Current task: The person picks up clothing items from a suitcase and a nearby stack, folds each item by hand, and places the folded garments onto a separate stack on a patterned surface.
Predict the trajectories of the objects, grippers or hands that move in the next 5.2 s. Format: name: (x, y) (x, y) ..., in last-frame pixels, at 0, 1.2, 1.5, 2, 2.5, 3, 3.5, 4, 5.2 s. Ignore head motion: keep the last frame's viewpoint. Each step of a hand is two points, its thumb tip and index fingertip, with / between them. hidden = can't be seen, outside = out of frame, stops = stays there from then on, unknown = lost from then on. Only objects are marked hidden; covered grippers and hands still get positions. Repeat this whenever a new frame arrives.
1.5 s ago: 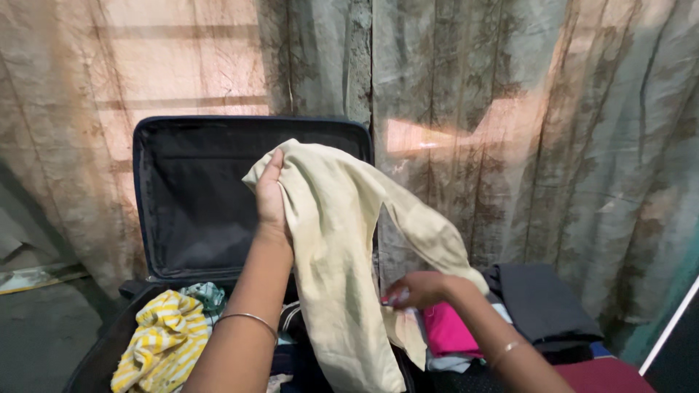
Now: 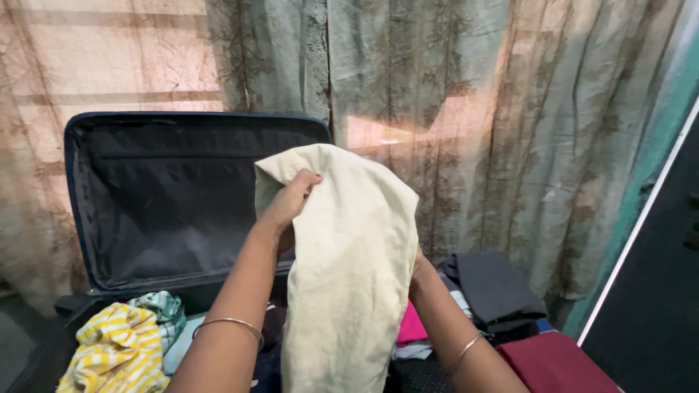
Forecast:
cream trousers: (347, 262) (409, 283) (379, 291) (395, 259) (376, 263) (381, 266) (381, 268) (394, 265) (360, 255)
left hand: (317, 177)/(333, 185) (393, 226)/(400, 219) (371, 203)/(375, 200) (363, 224)/(358, 204) (353, 193)/(357, 175) (381, 226)/(365, 192) (362, 219)/(360, 192) (357, 216)/(360, 202) (354, 271)/(351, 249)
right hand: (373, 213)/(353, 213) (446, 181)/(411, 185) (413, 208)/(399, 207) (418, 217)/(413, 196) (410, 224)/(422, 189) (408, 209)/(431, 203) (420, 203)/(424, 195) (417, 201)/(416, 200) (377, 256)/(378, 238)

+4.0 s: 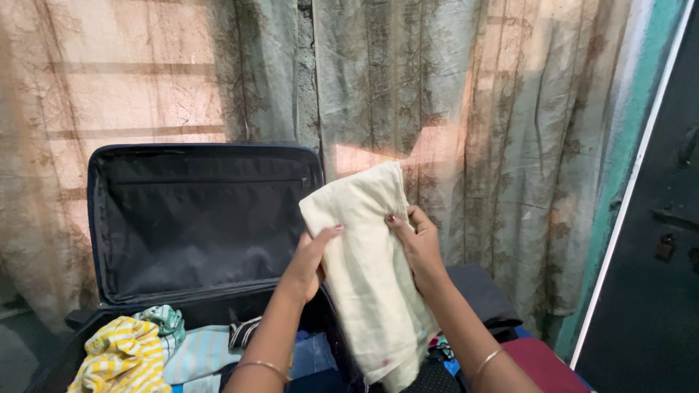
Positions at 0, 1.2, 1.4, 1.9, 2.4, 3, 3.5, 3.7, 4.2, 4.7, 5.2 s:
cream trousers: (371, 271) (344, 266) (337, 241) (346, 255) (349, 225) (339, 255) (350, 258) (352, 259) (378, 279) (423, 344) (430, 385)
left hand: (339, 229)/(342, 219) (339, 280)/(337, 262) (329, 265)/(308, 242) (333, 269)/(319, 234) (331, 232)/(340, 228) (316, 262)/(332, 248) (321, 255)/(330, 255) (319, 249)/(326, 248) (352, 271)/(345, 262) (398, 315)/(393, 326) (414, 370)/(390, 385)
right hand: (388, 216)/(388, 217) (358, 265)/(360, 251) (365, 257)/(376, 240) (373, 253)/(382, 207) (338, 261)/(327, 218) (364, 234)/(375, 221) (370, 266)/(365, 248) (367, 280)/(358, 266) (407, 259)/(390, 269) (444, 319)/(434, 325) (451, 369)/(440, 374)

